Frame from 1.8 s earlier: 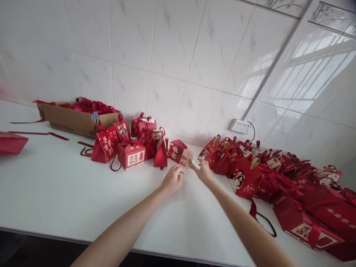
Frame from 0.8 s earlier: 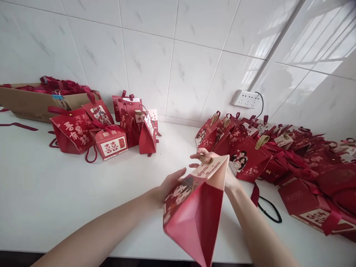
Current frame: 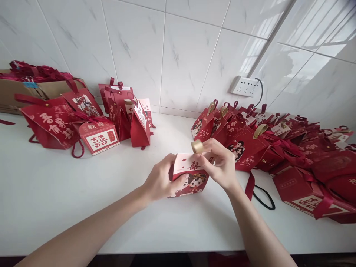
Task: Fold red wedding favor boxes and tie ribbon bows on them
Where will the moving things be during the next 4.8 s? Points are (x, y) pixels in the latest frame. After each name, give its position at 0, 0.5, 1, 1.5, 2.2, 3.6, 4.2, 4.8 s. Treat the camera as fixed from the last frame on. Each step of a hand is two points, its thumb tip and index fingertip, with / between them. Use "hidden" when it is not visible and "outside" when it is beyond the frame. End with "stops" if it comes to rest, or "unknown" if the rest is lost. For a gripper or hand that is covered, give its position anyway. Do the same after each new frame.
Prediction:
red cartoon-couple favor box with gold loop: (189, 177) (180, 184) (180, 185) (179, 185) (181, 185) (179, 187) (178, 187) (181, 172)
left hand: (186, 176)/(184, 163) (189, 166)/(183, 166) (186, 166)/(182, 170) (184, 164)/(179, 170) (184, 166)/(182, 170) (185, 169)/(184, 167) (185, 166)/(184, 169) (175, 168)/(184, 160)
right hand: (196, 154)/(198, 157) (187, 161)/(193, 164) (190, 168)/(191, 168) (189, 162)/(189, 167) (190, 163)/(189, 167) (189, 168)/(187, 166) (190, 158)/(188, 162) (186, 156)/(184, 150)

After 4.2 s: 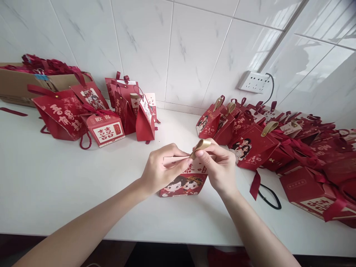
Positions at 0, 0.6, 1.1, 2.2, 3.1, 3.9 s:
red cartoon-couple favor box with gold loop: (183, 179) (187, 164) (192, 208) (192, 220) (190, 183) (189, 180)
left hand: (190, 159)/(189, 162) (180, 161)/(190, 153) (179, 147)/(179, 151) (184, 148)/(185, 152) (185, 151)/(181, 159) (186, 152)/(179, 160)
right hand: (196, 151)/(194, 155) (192, 149)/(190, 144) (188, 161)/(191, 168) (182, 176)/(192, 177) (196, 146)/(199, 151) (198, 146)/(202, 152)

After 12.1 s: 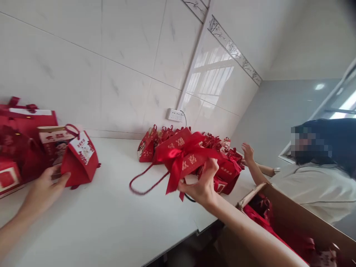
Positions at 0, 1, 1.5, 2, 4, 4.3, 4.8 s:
red hexagonal favor box with ribbon bow: (182, 156) (171, 173) (215, 130) (255, 160) hidden hidden hidden
red hexagonal favor box with ribbon bow: (9, 177) (9, 177) (9, 177) (9, 177) outside outside (103, 191)
right hand: (178, 174)/(205, 154) (162, 193)/(192, 171) (205, 144)/(226, 127) (249, 160)/(275, 165) (142, 181)/(142, 182) (108, 188)/(104, 190) (136, 170)/(118, 176)

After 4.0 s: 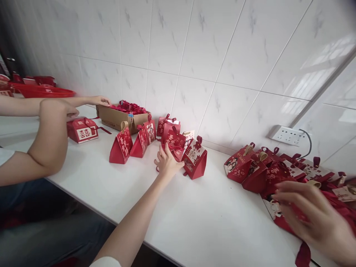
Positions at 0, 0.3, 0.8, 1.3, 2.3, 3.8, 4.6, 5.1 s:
red hexagonal favor box with ribbon bow: (174, 144) (188, 146) (226, 193) (219, 177) (214, 183) (245, 172) (215, 177) (216, 151)
left hand: (181, 161)/(166, 144) (190, 160)/(173, 139) (210, 209)/(213, 170) (209, 173)/(208, 163) (213, 187)/(207, 163) (209, 188)/(213, 169) (201, 191)/(205, 177) (201, 195)/(201, 190)
right hand: (265, 202)/(261, 202) (219, 186)/(215, 185) (243, 183)/(220, 179) (228, 188)/(227, 179) (222, 187)/(218, 185) (252, 182)/(259, 169) (223, 185)/(225, 173) (212, 153)/(216, 151)

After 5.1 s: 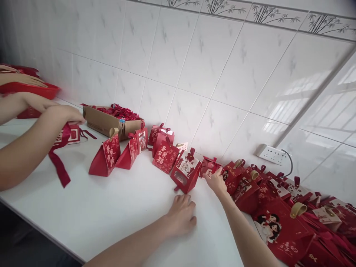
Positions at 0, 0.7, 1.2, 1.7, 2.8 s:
red triangular favor box with clear window: (186, 172) (212, 209) (228, 239) (226, 221) (230, 233)
left hand: (194, 218)/(194, 212) (206, 197)/(200, 183) (213, 208)/(219, 197) (205, 206)/(217, 194) (216, 225)/(221, 207)
right hand: (206, 169)/(211, 167) (226, 208)/(222, 199) (241, 203)/(240, 213) (246, 202)/(238, 207) (248, 215)/(242, 218)

